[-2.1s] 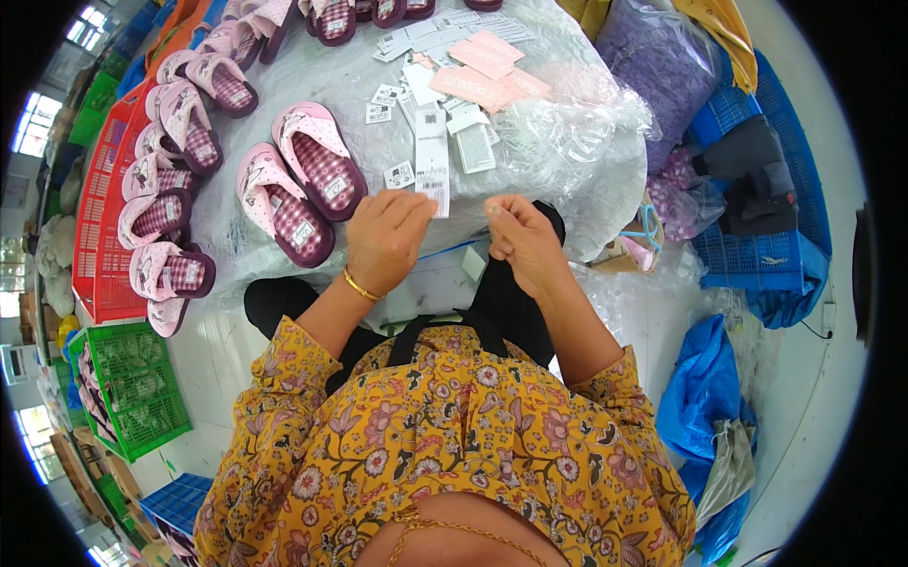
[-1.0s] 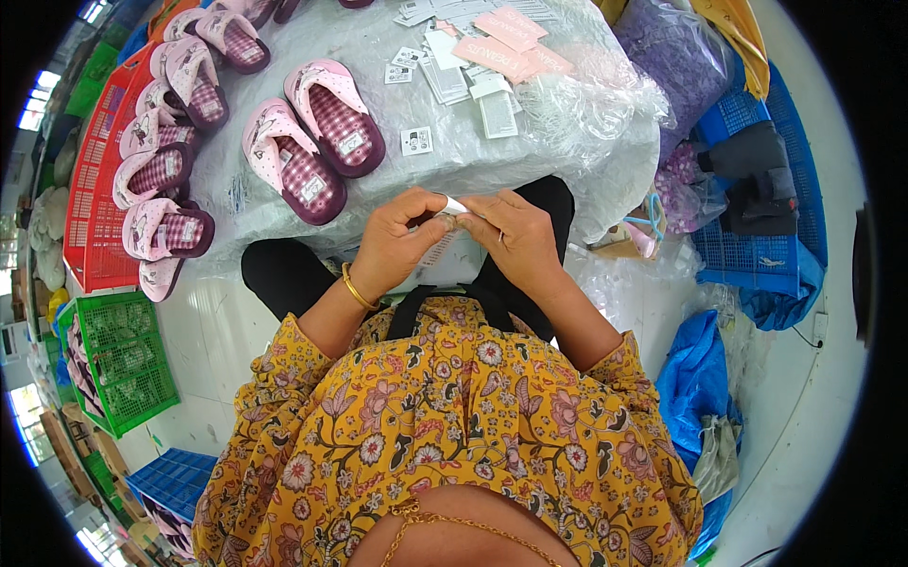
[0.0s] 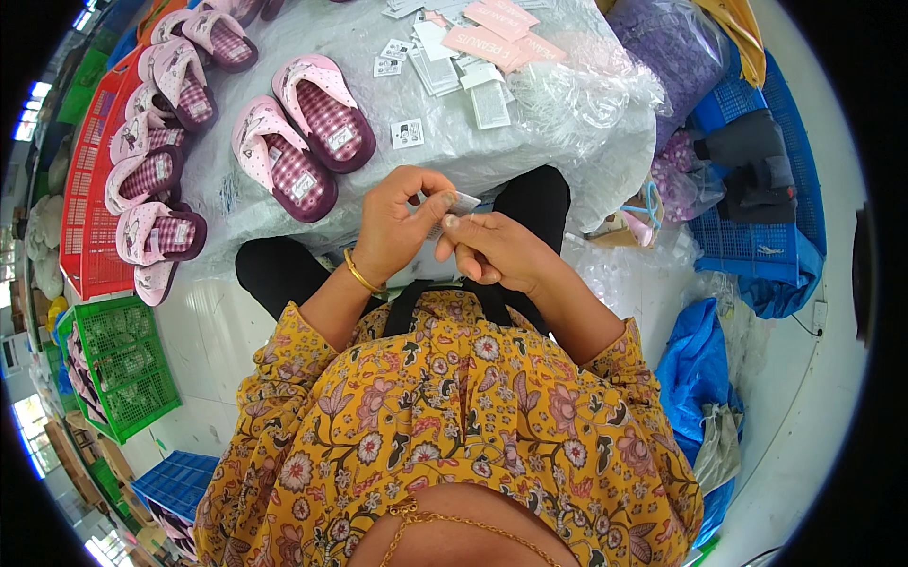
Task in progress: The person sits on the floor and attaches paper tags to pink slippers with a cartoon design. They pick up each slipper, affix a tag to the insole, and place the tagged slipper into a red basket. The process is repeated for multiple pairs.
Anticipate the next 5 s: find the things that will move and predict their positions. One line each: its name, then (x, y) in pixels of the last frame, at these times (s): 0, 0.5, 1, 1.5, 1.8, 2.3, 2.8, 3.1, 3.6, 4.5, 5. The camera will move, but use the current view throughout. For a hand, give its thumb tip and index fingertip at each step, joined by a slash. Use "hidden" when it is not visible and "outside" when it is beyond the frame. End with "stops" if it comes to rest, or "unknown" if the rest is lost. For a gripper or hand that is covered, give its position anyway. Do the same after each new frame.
long white barcode tag: (448, 221) (452, 250) (447, 263) (451, 228) (454, 230) (457, 224) (463, 220) (472, 208) (455, 224) (469, 218) (466, 217)
white printed paper tag: hidden hidden hidden hidden hidden hidden hidden hidden hidden (434, 85) (414, 100)
left hand: (446, 198)/(444, 194) (460, 226)/(460, 228) (447, 240)/(465, 232) (445, 205)/(448, 193) (450, 204)/(450, 196) (453, 201)/(448, 195) (456, 208)/(453, 201) (459, 211)/(457, 206) (453, 204)/(451, 207) (437, 88)/(417, 39) (413, 91)/(392, 53)
right hand: (449, 222)/(443, 255) (446, 244)/(444, 262) (451, 246)/(447, 263) (472, 213)/(479, 219) (476, 212)/(485, 217) (477, 217)/(487, 222) (477, 212)/(485, 217) (474, 209)/(481, 199) (467, 224)/(475, 206) (482, 209)/(482, 207) (479, 212)/(480, 210)

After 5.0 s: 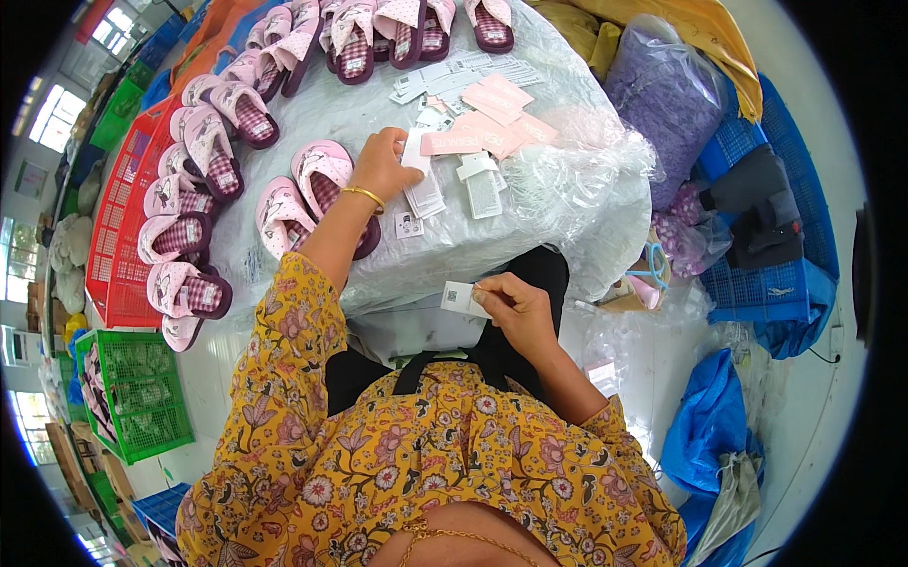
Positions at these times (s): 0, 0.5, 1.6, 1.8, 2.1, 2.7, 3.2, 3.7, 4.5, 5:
long white barcode tag: (464, 299) (465, 302) (440, 274) (443, 274) (442, 280) (448, 290) (436, 317) (444, 295) (455, 283) (429, 295)
white printed paper tag: (421, 184) (421, 182) (461, 222) (462, 225) (461, 232) (466, 274) (448, 304) (445, 293) (456, 281) (430, 291)
small square white tag: (409, 225) (409, 225) (409, 225) (409, 225) (409, 225) (409, 225) (409, 225) (409, 225) (415, 233) (435, 261)
left hand: (419, 176)/(400, 138) (418, 163)/(403, 160) (441, 224)/(443, 215) (442, 230)/(445, 220) (442, 234)/(445, 227) (448, 260)/(456, 253) (441, 279)/(440, 277) (417, 246)/(412, 213) (409, 247)/(421, 217) (418, 272)/(447, 243)
right hand: (476, 294)/(477, 292) (476, 294)/(477, 291) (452, 250)/(466, 210) (451, 251)/(464, 216) (451, 254)/(465, 223) (458, 269)/(469, 255) (461, 294)/(472, 274) (457, 282)/(455, 274) (456, 272)/(459, 258) (432, 272)/(446, 240)

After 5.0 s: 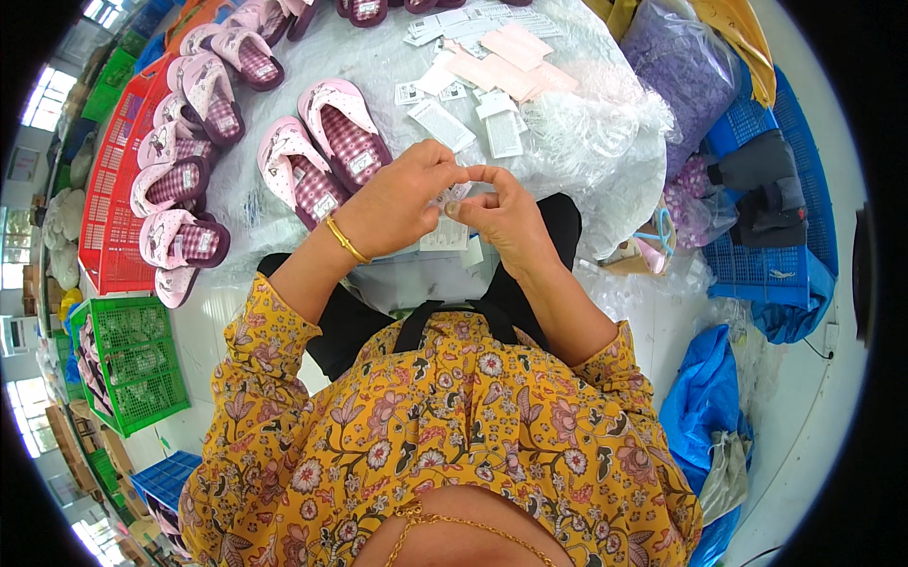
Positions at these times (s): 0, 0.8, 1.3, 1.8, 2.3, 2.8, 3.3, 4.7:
long white barcode tag: (444, 235) (448, 235) (444, 236) (382, 253) stops
white printed paper tag: (444, 232) (448, 233) (444, 235) (376, 245) hidden hidden hidden hidden
small square white tag: (454, 197) (452, 208) (387, 219) (317, 234) hidden hidden hidden hidden
left hand: (434, 210)/(467, 179) (437, 204)/(443, 196) (432, 211)/(427, 204) (324, 147)/(330, 134) (331, 133)/(332, 134) (329, 142)/(338, 139) (331, 143)/(338, 139) (329, 137)/(339, 131)
right hand: (449, 209)/(463, 179) (452, 216)/(461, 207) (456, 221)/(458, 206) (379, 238)/(380, 230) (355, 147)/(362, 145) (350, 155)/(361, 142) (350, 152)/(359, 141) (343, 148)/(355, 136)

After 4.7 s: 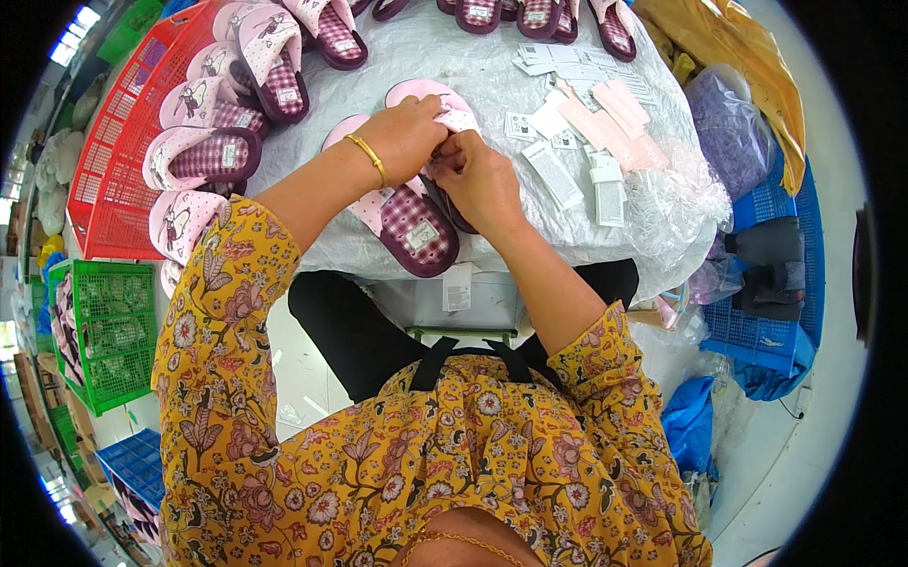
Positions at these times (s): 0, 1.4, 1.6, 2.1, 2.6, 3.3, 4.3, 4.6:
pink cartoon slipper with plaid insole: (394, 203) (397, 198) (396, 199) (400, 200) (403, 199) (403, 204) (381, 178) (381, 178)
long white barcode tag: (457, 288) (482, 290) (483, 288) (485, 289) (485, 288) (483, 288) (473, 288) (462, 290)
left hand: (418, 148)/(430, 144) (389, 195)/(413, 174) (391, 193)/(414, 174) (396, 194)/(414, 177) (405, 186)/(413, 172) (403, 178)/(413, 168) (409, 172)/(419, 159) (404, 165)/(412, 164)
right hand: (435, 165)/(449, 155) (439, 205)/(441, 178) (442, 200)/(442, 176) (449, 191)/(446, 174) (436, 191)/(441, 172) (424, 190)/(435, 170) (495, 268)/(499, 255) (470, 256)/(465, 261)

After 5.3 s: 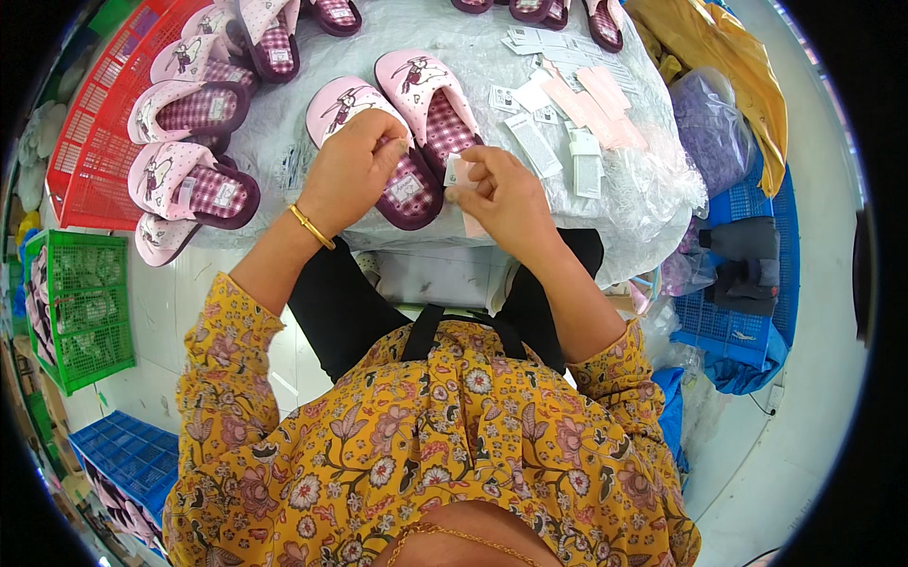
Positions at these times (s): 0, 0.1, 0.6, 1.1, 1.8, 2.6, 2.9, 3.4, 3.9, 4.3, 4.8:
long white barcode tag: hidden hidden hidden hidden (459, 196) (447, 191) (447, 192) (447, 198) stops
pink paper tag: (474, 220) (475, 212) (476, 205) (474, 201) (432, 176) hidden hidden (408, 196) stops
left hand: (396, 142)/(398, 138) (400, 140)/(403, 139) (413, 150)/(418, 141) (423, 153)/(426, 147) (419, 144)/(418, 136) (430, 157)/(427, 148) (426, 158)/(428, 150) (425, 163)/(418, 157) stops
right hand: (459, 193)/(469, 165) (464, 187)/(473, 158) (474, 166)/(474, 159) (470, 164)/(473, 159) (467, 149)/(474, 146) (444, 155)/(455, 149) (446, 160)/(453, 154) (441, 166)/(444, 158) (440, 165)/(446, 159) (442, 162)/(444, 156) (440, 160)/(439, 152)

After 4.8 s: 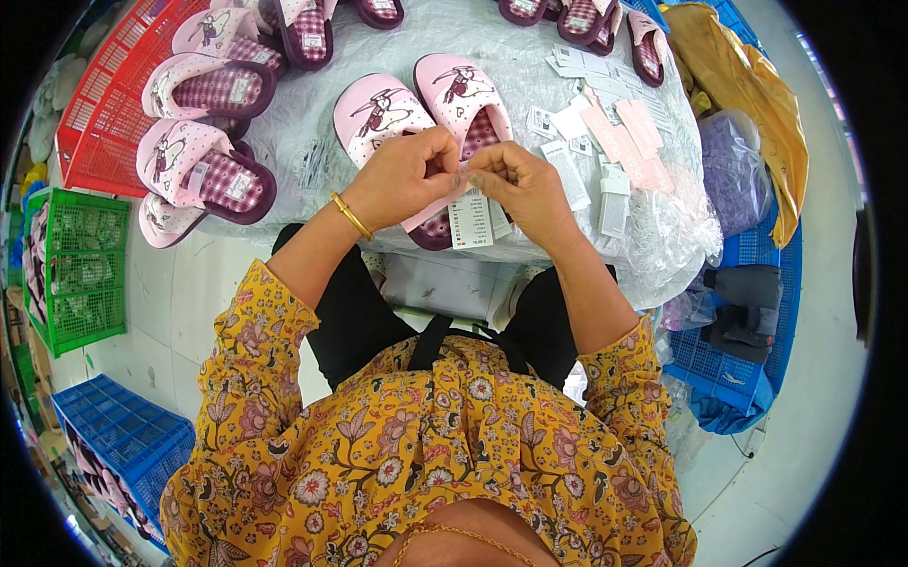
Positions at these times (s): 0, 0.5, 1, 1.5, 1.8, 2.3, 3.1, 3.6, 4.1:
long white barcode tag: (471, 221) (471, 217) (462, 217) (460, 218) (464, 214) (460, 217) (436, 206) (426, 206) (469, 225)
left hand: (457, 180)/(444, 172) (455, 174)/(444, 167) (458, 173)/(444, 168) (459, 173)/(444, 166) (449, 171)/(437, 164) (420, 195)/(410, 173) (415, 193)/(415, 180) (408, 187)/(411, 180) (403, 185)/(402, 171)
right hand: (473, 179)/(473, 170) (474, 172)/(476, 161) (474, 169)/(473, 162) (474, 165)/(475, 157) (488, 157)/(486, 149) (481, 176)/(481, 151) (460, 220)/(465, 176) (450, 236)/(451, 190) (481, 161)/(502, 114)

